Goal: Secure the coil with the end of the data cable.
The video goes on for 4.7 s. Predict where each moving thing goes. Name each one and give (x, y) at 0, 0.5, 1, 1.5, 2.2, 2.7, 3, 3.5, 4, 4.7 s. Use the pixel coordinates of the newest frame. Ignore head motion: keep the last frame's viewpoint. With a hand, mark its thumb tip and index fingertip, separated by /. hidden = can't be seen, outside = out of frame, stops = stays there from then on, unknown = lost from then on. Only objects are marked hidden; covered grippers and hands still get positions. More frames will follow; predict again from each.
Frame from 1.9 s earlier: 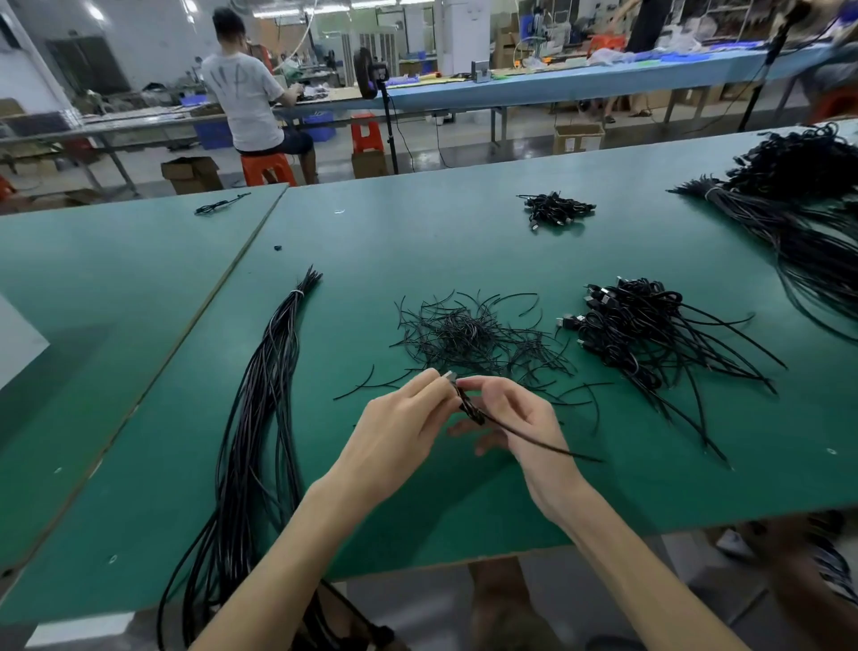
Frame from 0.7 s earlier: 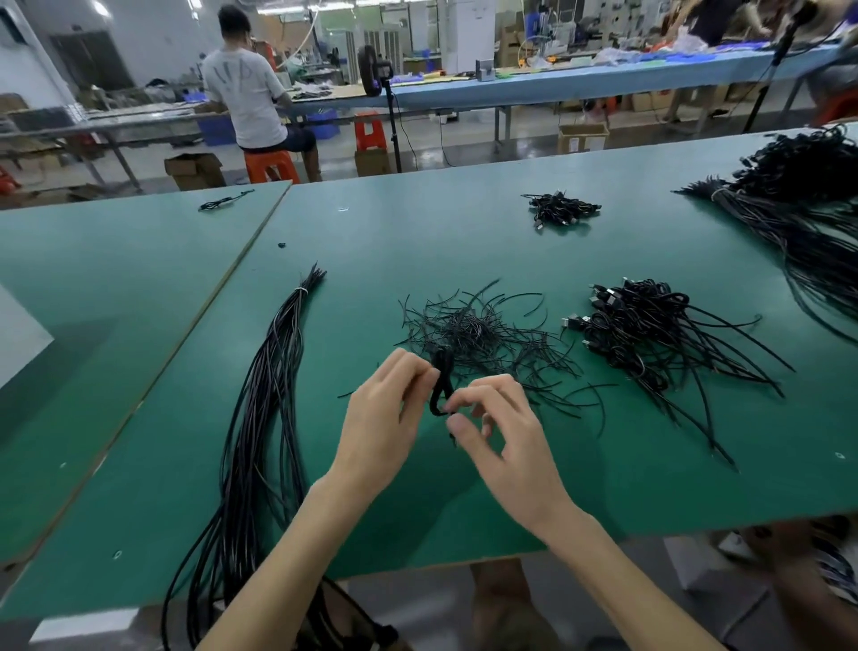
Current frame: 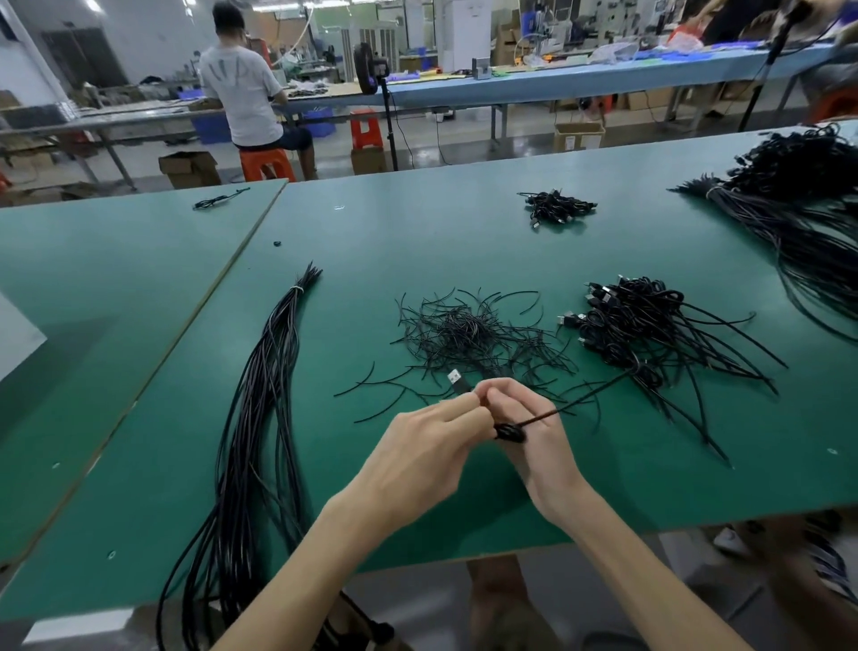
black USB data cable: (493, 421) (460, 415) (464, 408) (487, 410) (447, 393) (484, 413) (472, 407) (482, 408) (449, 394) (466, 392)
left hand: (470, 420)/(470, 433) (439, 400)/(434, 415) (443, 405)/(438, 426) (456, 400)/(453, 429) (436, 367)/(427, 387) (466, 403)/(454, 419) (460, 403)/(464, 422) (454, 390)/(450, 421) (436, 372)/(429, 402) (449, 384)/(461, 397)
right hand: (485, 396)/(470, 401) (462, 390)/(460, 392) (452, 416)/(473, 370) (467, 422)/(480, 408) (448, 411)/(454, 413) (477, 410)/(458, 396) (469, 402)/(476, 364) (468, 417)/(470, 405) (457, 421)/(448, 421) (468, 408)/(478, 399)

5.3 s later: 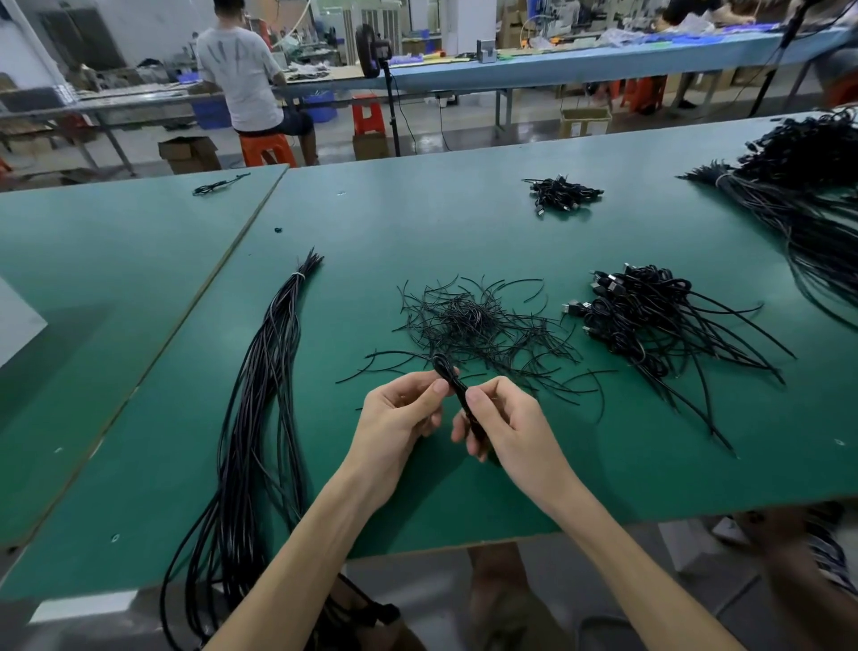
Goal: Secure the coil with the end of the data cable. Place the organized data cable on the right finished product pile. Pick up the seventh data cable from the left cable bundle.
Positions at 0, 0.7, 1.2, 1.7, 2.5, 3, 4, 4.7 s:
black USB data cable: (461, 395) (458, 403) (465, 397) (456, 386) (511, 325) (620, 326) hidden hidden
left hand: (446, 387)/(453, 384) (458, 399)/(465, 381) (461, 386)/(466, 376) (451, 365)/(471, 348) (519, 311)/(511, 328) (602, 311)/(605, 312) (297, 354)/(280, 355) (336, 354)/(320, 379)
right hand: (469, 392)/(467, 409) (467, 398)/(467, 437) (476, 391)/(471, 429) (475, 375)/(466, 403) (466, 395)/(458, 407) (481, 422)/(483, 426) (463, 399)/(456, 409) (462, 403)/(453, 412)

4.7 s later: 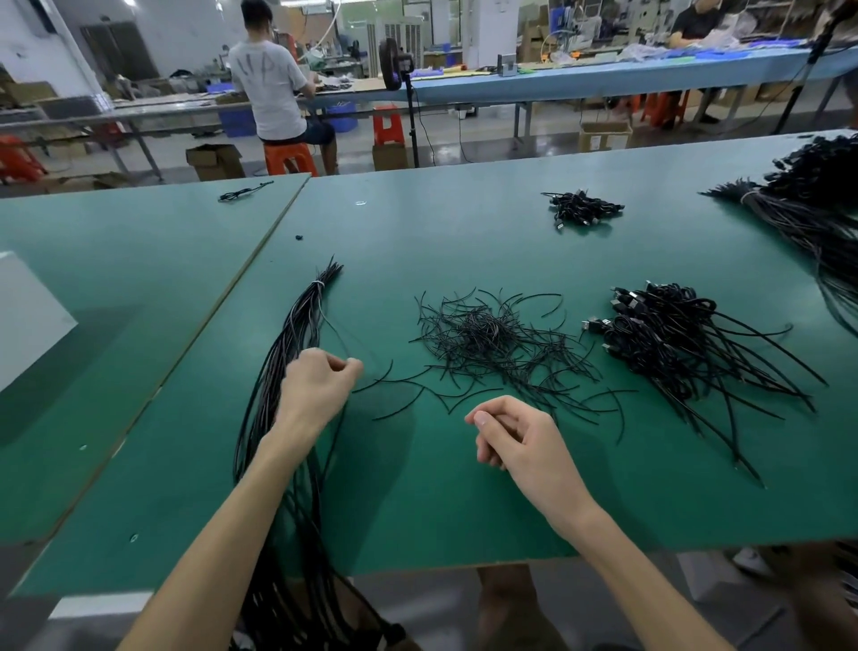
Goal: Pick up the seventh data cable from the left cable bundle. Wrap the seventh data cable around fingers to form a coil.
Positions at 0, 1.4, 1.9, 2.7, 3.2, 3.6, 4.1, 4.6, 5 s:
black USB data cable: (343, 396) (454, 401) (464, 393) (409, 377) (487, 375) (545, 360) (509, 382) (477, 380) (478, 399)
left hand: (353, 363)/(338, 388) (380, 395)/(423, 398) (432, 432)/(453, 405) (412, 379)/(428, 375) (439, 404)/(451, 404) (443, 417)/(444, 407) (429, 402)/(452, 416) (370, 354)/(396, 386) (383, 358)/(378, 416)
right hand: (479, 418)/(470, 427) (566, 389)/(543, 394) (476, 410)/(473, 408) (471, 411)/(451, 439) (473, 411)/(460, 419) (479, 413)/(463, 407) (447, 430)/(446, 468) (443, 442)/(446, 391) (441, 445)/(443, 441)

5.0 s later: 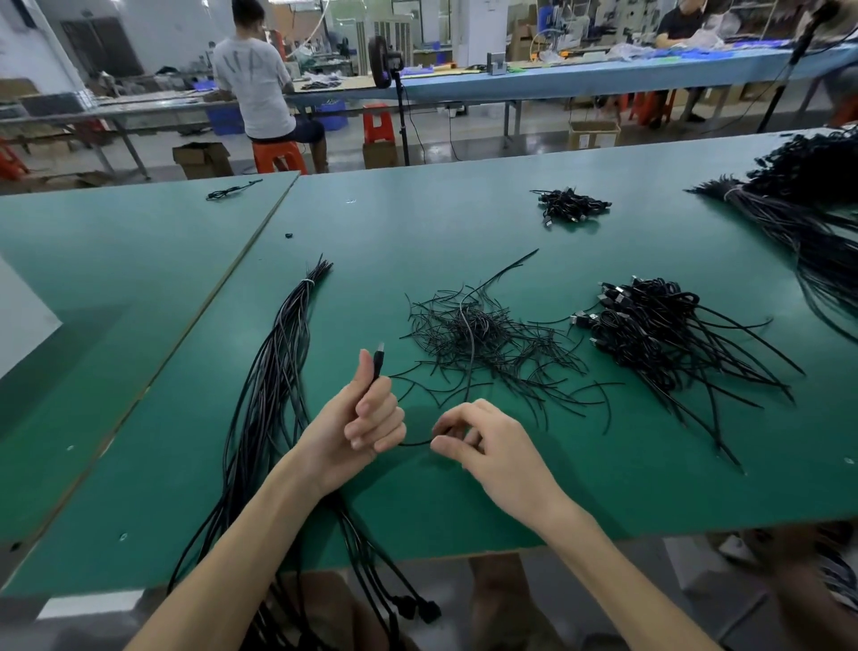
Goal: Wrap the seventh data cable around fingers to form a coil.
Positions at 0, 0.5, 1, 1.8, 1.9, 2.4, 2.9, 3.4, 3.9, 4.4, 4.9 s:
black USB data cable: (468, 392) (472, 408) (456, 400) (458, 407) (452, 403) (452, 412) (434, 417) (437, 417) (430, 417) (396, 414) (431, 419)
left hand: (373, 353)/(368, 410) (421, 376)/(382, 440) (443, 422)/(420, 428) (448, 409)/(437, 432) (436, 393)/(439, 418) (456, 390)/(477, 431) (443, 400)/(476, 389) (458, 418)/(483, 398) (438, 392)/(475, 389) (356, 354)/(385, 374) (433, 433)/(414, 453)
right hand: (431, 439)/(433, 434) (450, 429)/(447, 427) (451, 419)/(451, 404) (469, 403)/(462, 420) (461, 410)/(454, 427) (453, 422)/(443, 431) (444, 422)/(428, 422) (440, 433)/(446, 443) (445, 424)/(437, 439) (430, 431)/(436, 454) (448, 430)/(446, 430)

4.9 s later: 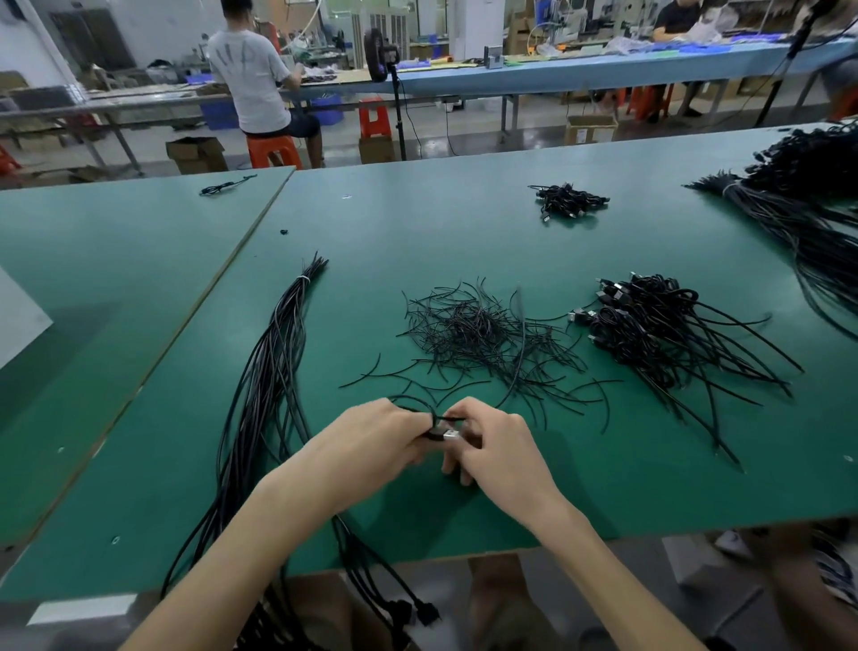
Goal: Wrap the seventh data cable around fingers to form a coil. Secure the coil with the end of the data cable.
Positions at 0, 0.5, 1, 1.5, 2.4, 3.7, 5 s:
black USB data cable: (429, 419) (429, 406) (412, 386) (430, 427) (431, 394) (386, 357) (456, 404)
left hand: (431, 433)/(411, 453) (440, 418)/(458, 427) (398, 335)/(431, 358) (439, 436)/(415, 464) (424, 354)/(445, 376) (388, 335)/(408, 362) (466, 372)/(480, 413)
right hand: (446, 430)/(443, 429) (464, 407)/(451, 422) (438, 416)/(441, 455) (444, 425)/(442, 447) (442, 401)/(449, 442) (467, 398)/(463, 363) (444, 424)/(453, 372)

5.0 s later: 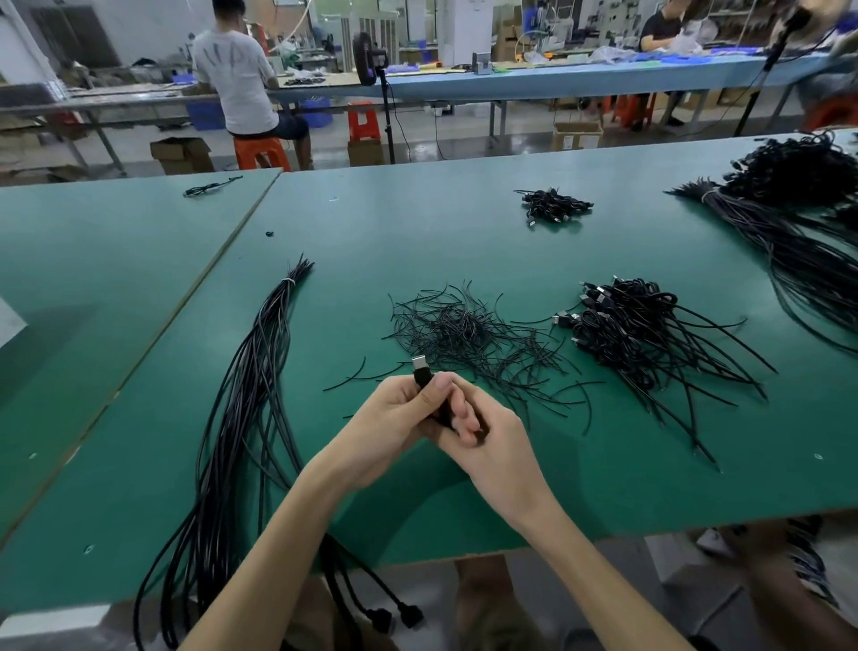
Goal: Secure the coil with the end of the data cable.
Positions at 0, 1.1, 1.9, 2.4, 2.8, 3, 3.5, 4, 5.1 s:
left hand: (449, 374)/(463, 415) (443, 412)/(441, 413) (435, 417)/(430, 422) (445, 413)/(427, 407) (438, 411)/(437, 401) (427, 415)/(438, 410) (420, 414)/(434, 410) (434, 411)/(441, 410) (433, 397)/(442, 411)
right hand: (428, 426)/(436, 375) (414, 441)/(435, 371) (420, 438)/(412, 409) (445, 423)/(422, 409) (450, 424)/(423, 417) (440, 421)/(423, 422) (431, 422)/(440, 428) (440, 422)/(455, 436) (437, 424)/(453, 441)

